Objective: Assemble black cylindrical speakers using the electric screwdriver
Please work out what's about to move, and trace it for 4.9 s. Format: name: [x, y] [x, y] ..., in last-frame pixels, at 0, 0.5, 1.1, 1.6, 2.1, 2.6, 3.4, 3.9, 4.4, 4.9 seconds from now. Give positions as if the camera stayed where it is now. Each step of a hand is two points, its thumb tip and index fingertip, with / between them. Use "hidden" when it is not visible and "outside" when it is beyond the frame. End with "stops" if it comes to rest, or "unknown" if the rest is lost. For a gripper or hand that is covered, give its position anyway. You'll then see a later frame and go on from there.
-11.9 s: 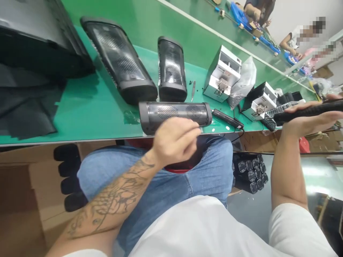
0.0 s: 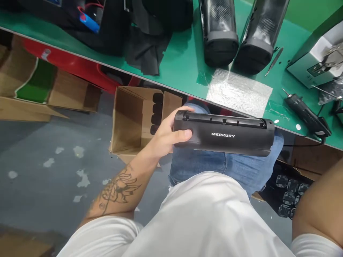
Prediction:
black cylindrical speaker: [223, 133] [209, 131] [237, 93] [252, 89] [250, 86] stops
black electric screwdriver: hidden hidden outside outside [336, 99] [336, 99] [336, 99] [336, 99] hidden hidden
curved black perforated panel: hidden hidden outside outside outside outside outside outside [127, 105] [176, 130]
black mesh fabric sheet: hidden hidden hidden hidden hidden hidden [129, 24] [66, 9] [141, 125] [179, 153]
left hand: [192, 134]/[193, 113] [180, 135]/[182, 113] [211, 116]/[204, 76] [222, 112]/[226, 71] [146, 24]/[133, 8] outside outside outside [133, 124]/[141, 126] [162, 139]/[166, 139]

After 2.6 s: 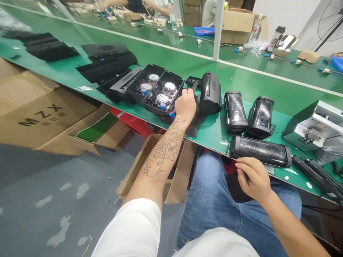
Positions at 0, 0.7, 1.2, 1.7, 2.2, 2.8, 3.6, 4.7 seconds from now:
curved black perforated panel: [193, 91] [186, 90] [156, 89] [179, 160] [210, 181] [215, 195] [212, 195] [218, 197]
black mesh fabric sheet: hidden [187, 115] [164, 113] [176, 173] [204, 202] [213, 199] [210, 198] [215, 199]
left hand: [188, 98]/[192, 95] [167, 106]/[168, 103] [147, 113]/[145, 110] [174, 173]/[174, 173] [193, 187]/[190, 187] [203, 205]/[200, 195] [210, 200]/[208, 194] [205, 194]/[205, 188]
right hand: [240, 167]/[237, 166] [196, 149]/[193, 138] [185, 123]/[190, 115] [194, 172]/[188, 160] [214, 197]/[201, 200] [228, 186]/[224, 181] [220, 182]/[218, 172] [221, 194]/[228, 177]

